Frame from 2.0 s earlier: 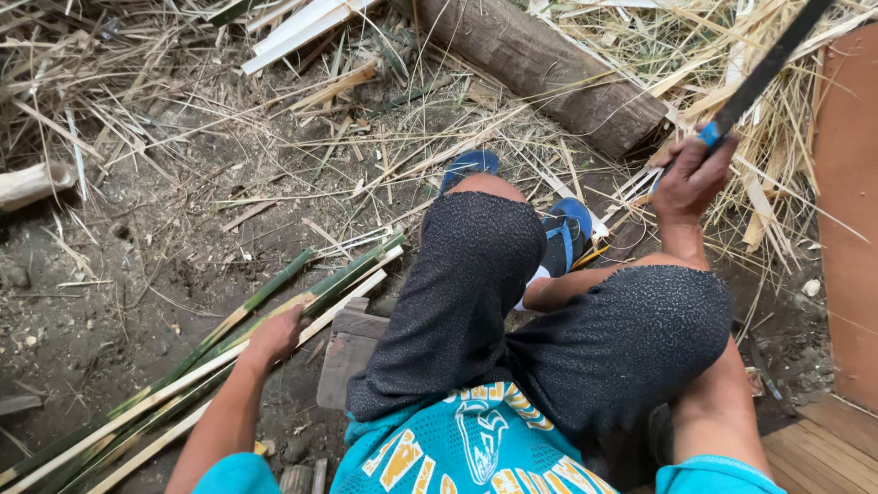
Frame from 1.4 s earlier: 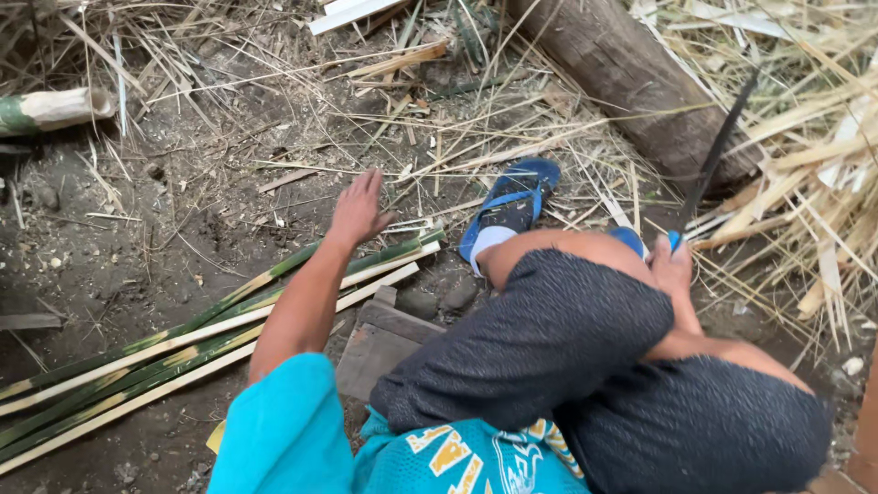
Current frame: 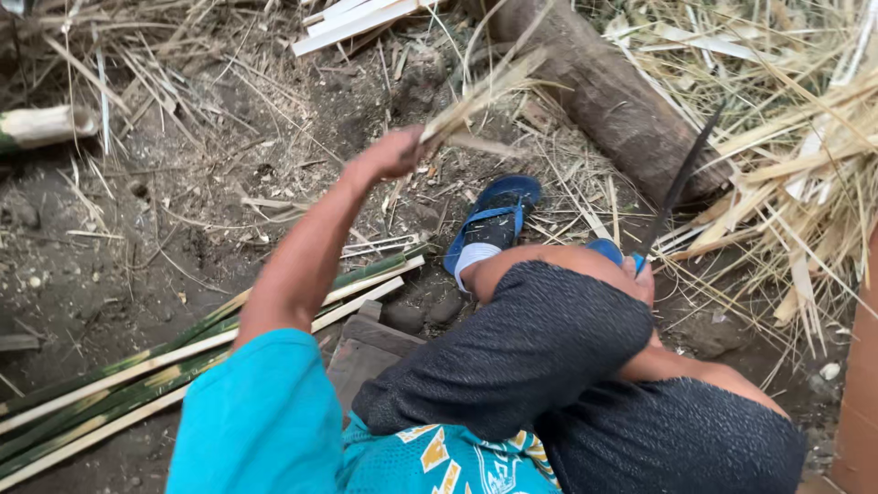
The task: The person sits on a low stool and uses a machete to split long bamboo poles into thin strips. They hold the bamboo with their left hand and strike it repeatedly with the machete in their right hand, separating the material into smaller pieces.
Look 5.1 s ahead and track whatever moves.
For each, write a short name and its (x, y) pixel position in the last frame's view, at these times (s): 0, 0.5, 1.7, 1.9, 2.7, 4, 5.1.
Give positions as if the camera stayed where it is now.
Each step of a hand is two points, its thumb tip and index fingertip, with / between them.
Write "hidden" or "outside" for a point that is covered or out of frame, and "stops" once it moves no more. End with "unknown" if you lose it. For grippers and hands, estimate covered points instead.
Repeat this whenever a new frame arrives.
machete with blue handle: (675, 195) (728, 202) (690, 139) (687, 135) (674, 164) (871, 257) (577, 145)
long split bamboo strip: hidden hidden hidden hidden (444, 27) (626, 152) (617, 127)
right hand: (639, 260)/(634, 268) (658, 265)/(653, 272) (655, 210)/(660, 214) (653, 211)/(658, 215) (652, 226)/(663, 232) (851, 352)/(864, 354) (639, 186)/(663, 192)

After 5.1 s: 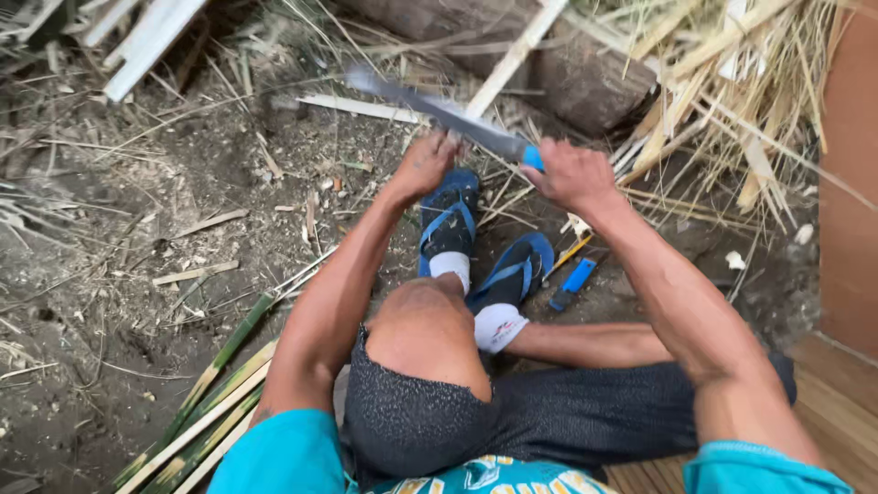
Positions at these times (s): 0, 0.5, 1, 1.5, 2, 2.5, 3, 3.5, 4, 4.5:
machete with blue handle: (460, 123) (451, 158) (539, 91) (431, 213) (517, 96) (492, 107) (476, 163) (415, 177) (624, 57) (494, 109)
long split bamboo strip: (491, 89) (476, 120) (448, 135) (443, 158) (426, 135) (412, 142) (397, 175) (374, 192) (417, 161) (442, 125)
long thin bamboo shaving: hidden hidden hidden hidden hidden hidden (399, 160) (379, 181) (326, 280) (372, 292)
left hand: (451, 137)/(455, 151) (413, 205)/(414, 216) (393, 208)/(395, 229) (358, 275)/(360, 285) (382, 180)/(386, 178) (380, 217)/(381, 210) (351, 256)/(349, 271) (322, 288)/(322, 304) (336, 229)/(332, 225) (447, 148)/(445, 163)
right hand: (535, 145)/(561, 139) (511, 181)/(538, 166) (549, 159)/(565, 167) (502, 219)/(527, 202) (549, 156)/(566, 161) (529, 168)/(558, 163) (520, 188)/(544, 177) (504, 197)/(526, 183) (618, 124)/(633, 142) (542, 167)/(565, 162)

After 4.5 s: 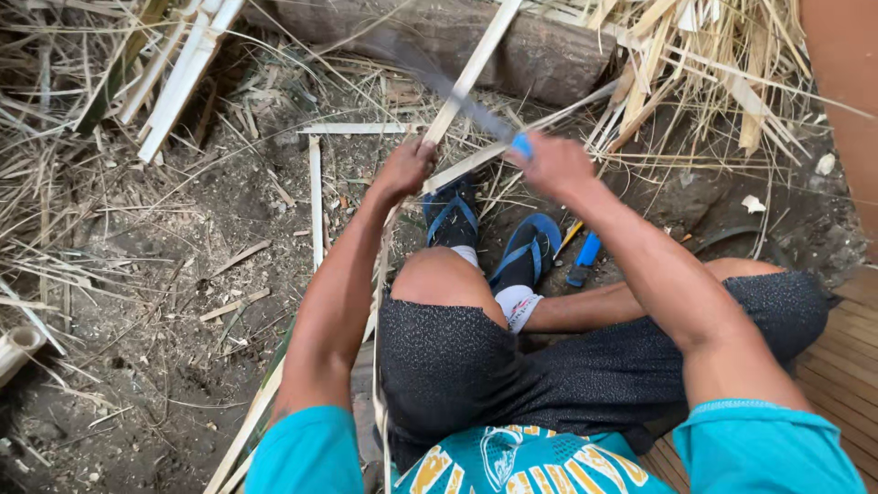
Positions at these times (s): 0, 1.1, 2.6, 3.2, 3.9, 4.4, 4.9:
machete with blue handle: (464, 103) (711, 13) (615, 93) (642, 92) (597, 151) (565, 92) (567, 91)
long split bamboo strip: (432, 137) (373, 227) (396, 202) stops
long thin bamboo shaving: (381, 295) (381, 295) (368, 385) (557, 59) (534, 44) (538, 51) hidden
left hand: (429, 148)/(431, 164) (280, 376)/(281, 395) (324, 365)/(325, 355) (479, 103)/(481, 88) (511, 76)/(504, 84) (504, 71)/(502, 83) outside
right hand: (518, 147)/(541, 139) (685, 42)/(674, 69) (590, 155)/(582, 179) (598, 156)/(599, 157) (581, 189)/(557, 191) (558, 155)/(561, 163) (549, 162)/(560, 162)

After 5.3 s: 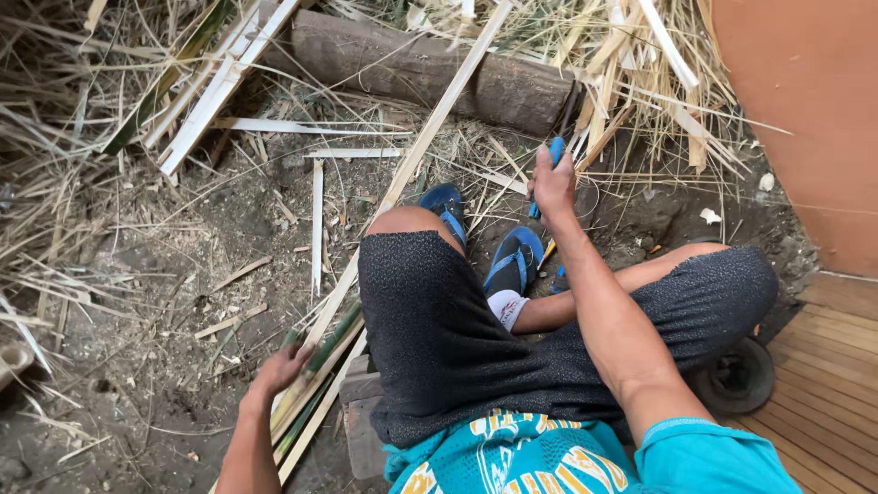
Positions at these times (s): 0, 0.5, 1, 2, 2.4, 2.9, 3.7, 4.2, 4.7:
machete with blue handle: (571, 99) (513, 108) (542, 138) (472, 122) (446, 156) (449, 132) (566, 58) (447, 115) (427, 172)
long split bamboo strip: (384, 206) (392, 207) (415, 138) (414, 130) (404, 151) (378, 200) (391, 210) (387, 218) (382, 225)
left hand: (316, 342)/(304, 340) (356, 262)/(353, 241) (363, 252)/(361, 246) (381, 225)/(384, 206) (405, 165)/(396, 164) (377, 271)/(378, 269) (320, 337)/(318, 320) (374, 243)/(379, 244) (344, 289)/(348, 283)
right hand: (541, 148)/(544, 159) (521, 171)/(532, 181) (537, 171)/(539, 189) (487, 187)/(507, 177) (476, 184)/(496, 176) (475, 168)/(497, 161) (575, 87)/(593, 104) (481, 159)/(506, 159) (505, 182)/(507, 171)

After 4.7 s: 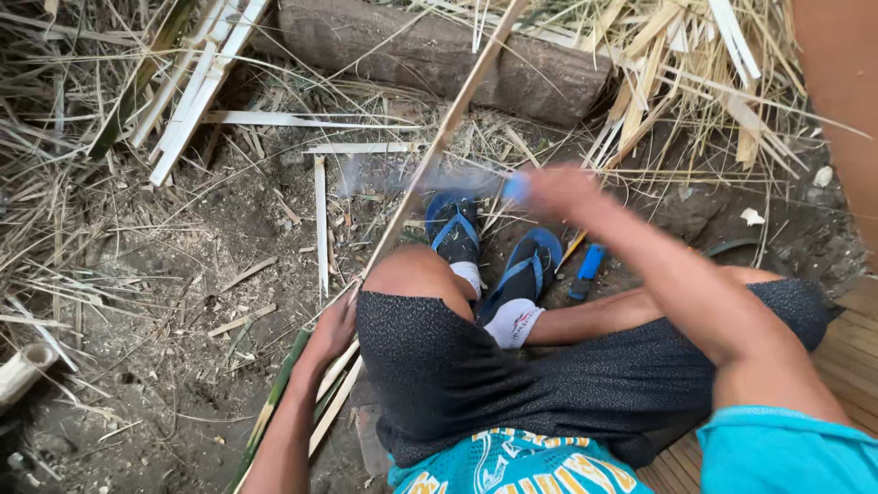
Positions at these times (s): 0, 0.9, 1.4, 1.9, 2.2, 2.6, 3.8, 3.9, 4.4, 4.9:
machete with blue handle: (446, 178) (600, 43) (435, 171) (445, 187) (601, 51) (458, 138) (652, 102) (616, 107) (587, 136) (587, 147)
long split bamboo strip: (398, 217) (406, 206) (416, 187) (391, 209) (389, 214) (394, 215) (346, 236) (343, 236) (268, 210) (123, 328)
left hand: (357, 301)/(362, 292) (346, 334)/(334, 319) (412, 216)/(402, 219) (351, 290)/(348, 288) (323, 332)/(320, 316) (384, 257)/(375, 251) (336, 349)/(308, 331) (364, 322)/(351, 306) (224, 241)/(234, 231) (110, 227)/(63, 232)
right hand: (534, 192)/(536, 179) (615, 107)/(635, 117) (486, 214)/(509, 200) (534, 185)/(552, 167) (611, 101)/(634, 110) (503, 196)/(530, 183) (649, 114)/(636, 139) (603, 139)/(594, 159) (567, 177)/(556, 195) (562, 185)/(555, 205)

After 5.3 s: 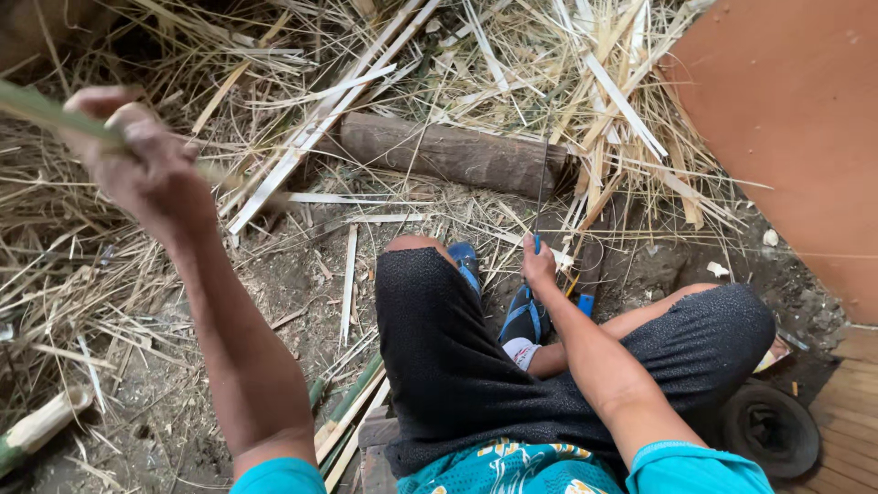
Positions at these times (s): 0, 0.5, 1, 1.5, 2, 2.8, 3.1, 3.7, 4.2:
machete with blue handle: (539, 199) (537, 189) (538, 182) (422, 262) (487, 160) (407, 242) (463, 159) (428, 220) (425, 221)
long split bamboo strip: (117, 137) (374, 195) (431, 220) (419, 248) (407, 255) (409, 223) (400, 236) (386, 260) (371, 264)
left hand: (127, 113)/(126, 110) (369, 273)/(365, 279) (419, 250)/(420, 240) (387, 306)/(393, 298) (357, 359)/(356, 362) (379, 266)/(381, 271) (377, 277)/(371, 287) (352, 320)/(343, 325) (333, 335)/(327, 338)
right hand: (527, 235)/(526, 251) (522, 241)/(524, 254) (522, 234)/(535, 243) (477, 264)/(495, 254) (507, 196)/(532, 197) (458, 264)/(478, 253) (489, 204)/(512, 208) (469, 249)/(487, 238) (478, 238)/(483, 224)

